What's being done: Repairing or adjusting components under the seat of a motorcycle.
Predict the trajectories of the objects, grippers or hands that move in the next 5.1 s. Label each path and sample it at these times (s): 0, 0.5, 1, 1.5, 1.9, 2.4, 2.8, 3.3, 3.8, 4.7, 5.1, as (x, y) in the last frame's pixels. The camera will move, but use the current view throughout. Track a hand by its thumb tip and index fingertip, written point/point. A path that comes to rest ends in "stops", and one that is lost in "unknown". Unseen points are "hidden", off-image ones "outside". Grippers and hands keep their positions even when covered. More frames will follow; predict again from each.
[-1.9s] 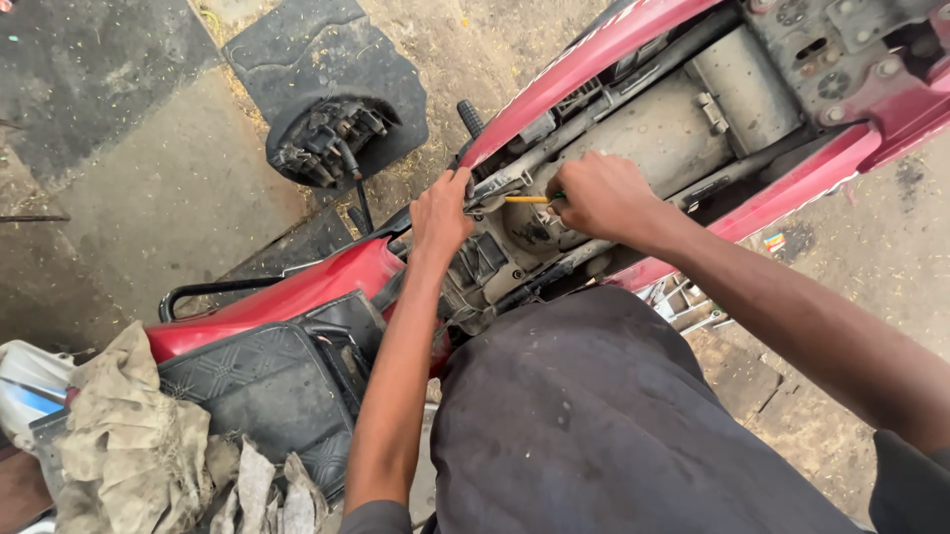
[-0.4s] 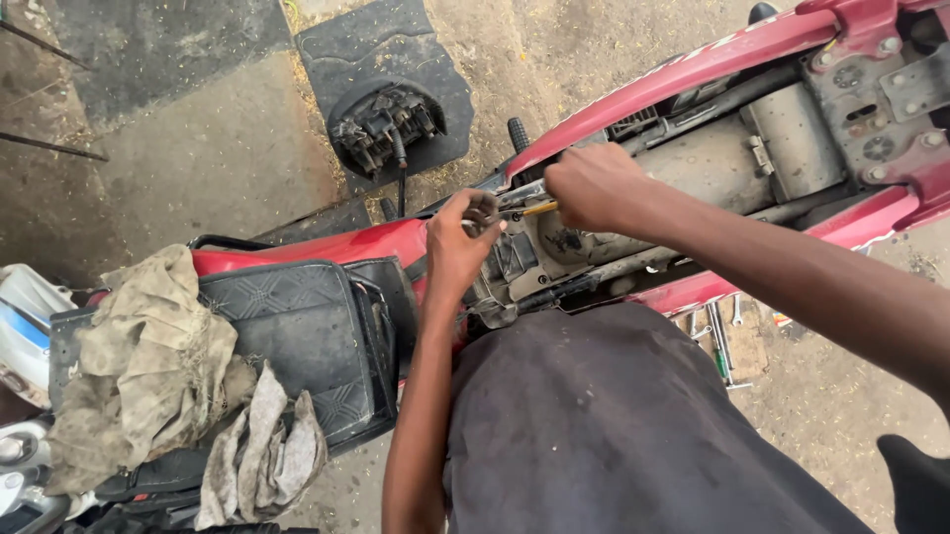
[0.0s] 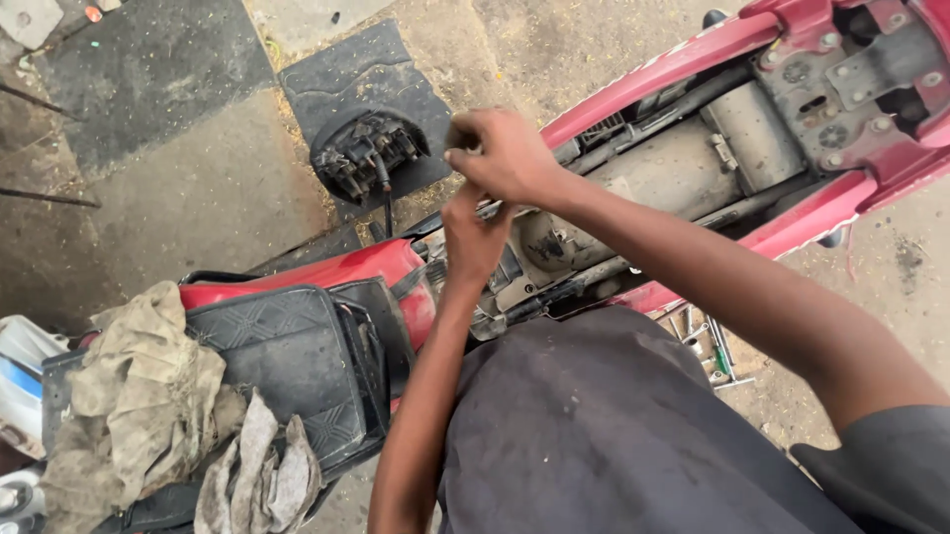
screwdriver with yellow shaft and green handle: (513, 204) (493, 193) (494, 190) (496, 191) (504, 189) (511, 187) (504, 192) (513, 195) stops
left hand: (523, 201)/(505, 178) (498, 189)/(486, 152) (513, 191)/(509, 184) (523, 196)/(518, 182) (533, 203)/(529, 168) (515, 198)/(522, 167) (533, 197)/(517, 166) (530, 200)/(518, 157) (506, 193)/(517, 159) (528, 206)/(525, 161) (531, 206)/(529, 176)
right hand: (454, 161)/(463, 155) (515, 175)/(467, 167) (490, 192)/(507, 149) (481, 169)/(550, 170) (531, 170)/(529, 154) (522, 201)/(543, 165) (494, 171)/(544, 167) (532, 176)/(548, 170) (538, 175)/(520, 148) (519, 173)/(544, 161) (518, 209)/(530, 168)

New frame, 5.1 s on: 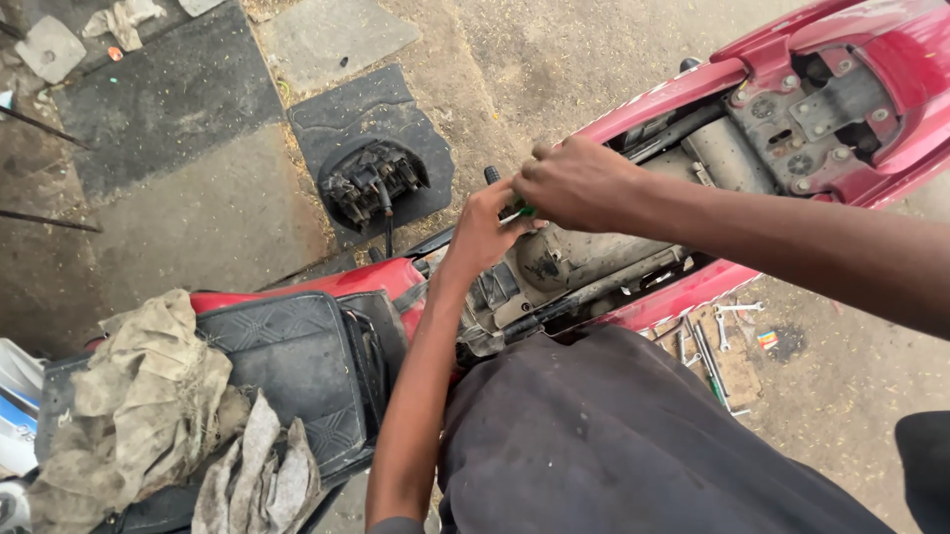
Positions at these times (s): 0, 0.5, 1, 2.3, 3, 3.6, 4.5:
screwdriver with yellow shaft and green handle: (524, 214) (513, 234) (547, 226) (541, 235) (569, 244) (671, 258) (582, 241)
left hand: (538, 221)/(537, 192) (273, 391)/(251, 392) (256, 398)/(197, 431) (253, 383)/(204, 406) (244, 369)/(197, 398) (490, 247)/(492, 224) (533, 250)/(539, 243)
right hand: (526, 223)/(537, 185) (533, 225)/(546, 211) (558, 200)/(568, 218) (557, 233)/(575, 228) (589, 238)/(592, 251) (628, 303)/(648, 325) (552, 265)/(569, 272)

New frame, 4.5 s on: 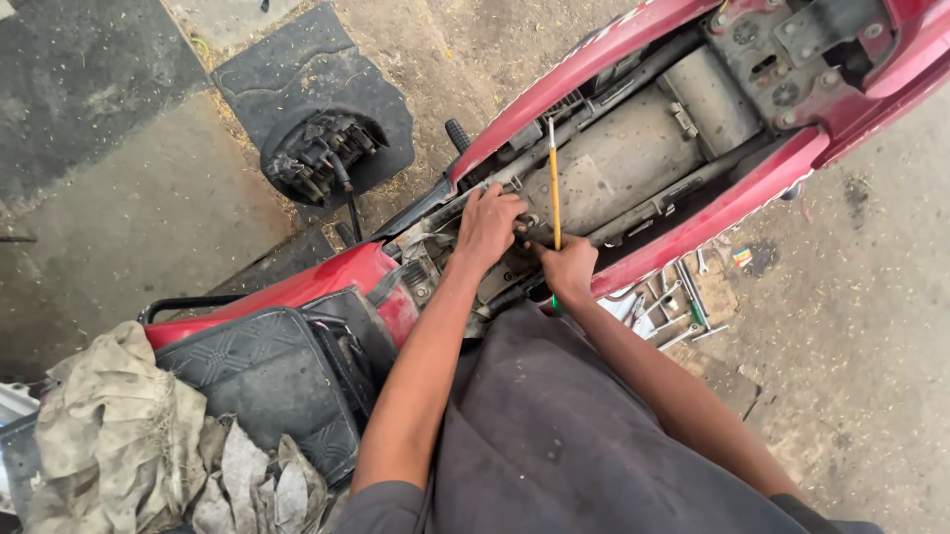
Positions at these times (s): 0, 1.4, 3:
screwdriver with yellow shaft and green handle: (557, 215) (588, 217) (322, 385)
right hand: (530, 242)/(547, 246) (554, 243)/(559, 256) (468, 288)/(469, 264)

